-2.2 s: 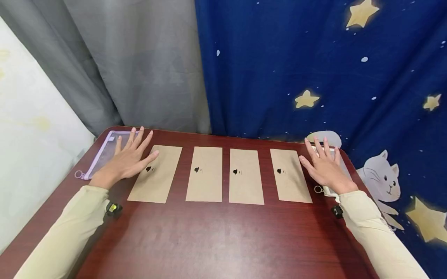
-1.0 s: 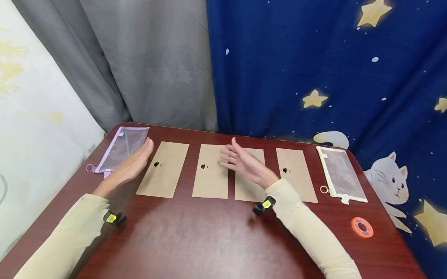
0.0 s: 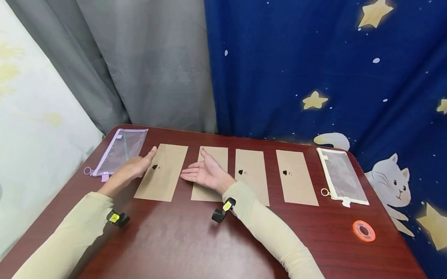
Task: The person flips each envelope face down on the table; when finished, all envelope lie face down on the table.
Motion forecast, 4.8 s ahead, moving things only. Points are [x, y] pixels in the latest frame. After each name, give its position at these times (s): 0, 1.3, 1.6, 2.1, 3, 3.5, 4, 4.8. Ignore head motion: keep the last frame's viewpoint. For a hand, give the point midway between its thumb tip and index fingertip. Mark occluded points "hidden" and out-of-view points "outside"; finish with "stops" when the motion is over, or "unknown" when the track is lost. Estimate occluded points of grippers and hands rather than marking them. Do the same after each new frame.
brown envelope with heart seal: [162, 172] [166, 166] [167, 161] [166, 161] [168, 150] [167, 141] [169, 136] [172, 148]
left hand: [145, 156] [147, 158] [147, 156] [148, 150] [150, 142] [154, 135] [159, 151] [158, 155]
right hand: [189, 158] [179, 164] [181, 161] [181, 162] [146, 160] [149, 157] [159, 151] [174, 150]

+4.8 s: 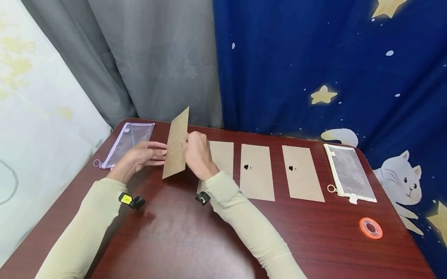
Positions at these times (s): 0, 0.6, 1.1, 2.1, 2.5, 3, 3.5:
brown envelope with heart seal: [177, 143] [172, 159] [170, 161] [174, 161] stops
left hand: [163, 150] [155, 156] [154, 158] [197, 152] [196, 153] [196, 151] [199, 147]
right hand: [179, 145] [184, 162] [184, 164] [234, 155] [229, 155] [228, 153] [232, 152]

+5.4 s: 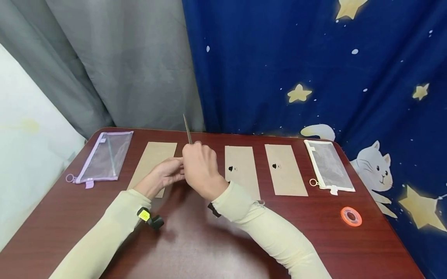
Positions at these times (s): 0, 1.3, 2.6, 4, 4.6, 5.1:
brown envelope with heart seal: [189, 136] [196, 167] stops
brown envelope with heart seal: [241, 172] [241, 172] [241, 172] [248, 162] [244, 158] [242, 149]
left hand: [190, 161] [177, 167] [217, 157] [223, 150] [222, 149] [221, 145]
right hand: [187, 159] [207, 166] [263, 162] [259, 156] [249, 153] [232, 163]

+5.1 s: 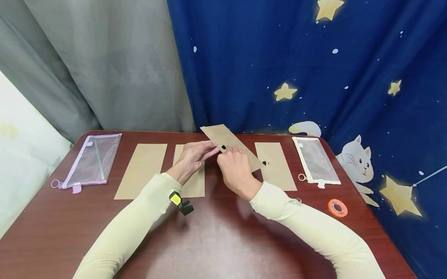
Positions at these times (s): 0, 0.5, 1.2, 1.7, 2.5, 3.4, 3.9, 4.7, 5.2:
brown envelope with heart seal: [232, 146] [223, 136] [232, 141] [232, 148] [232, 165] stops
brown envelope with heart seal: [275, 166] [275, 166] [275, 166] [275, 166] [275, 166] [275, 166] [275, 166] [277, 161] [280, 157]
left hand: [211, 144] [212, 149] [219, 152] [213, 151] [210, 167] [244, 159] [253, 154] [253, 155] [259, 147]
right hand: [222, 161] [226, 145] [235, 135] [243, 144] [241, 166] [277, 153] [286, 157] [284, 155] [286, 152]

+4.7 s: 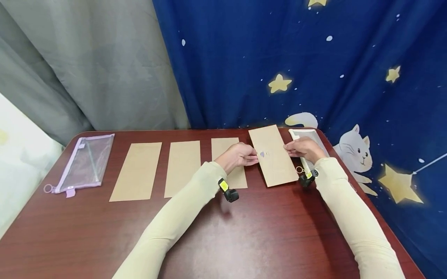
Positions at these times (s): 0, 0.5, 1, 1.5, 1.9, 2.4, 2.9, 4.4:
brown envelope with heart seal: [273, 155] [275, 151] [268, 138] [271, 139] [267, 133] [265, 134] [275, 141] [268, 156]
left hand: [250, 150] [255, 142] [255, 138] [256, 137] [258, 141] [266, 153] [264, 154] [252, 161]
right hand: [280, 149] [283, 145] [264, 148] [265, 148] [267, 146] [265, 144] [276, 128] [277, 153]

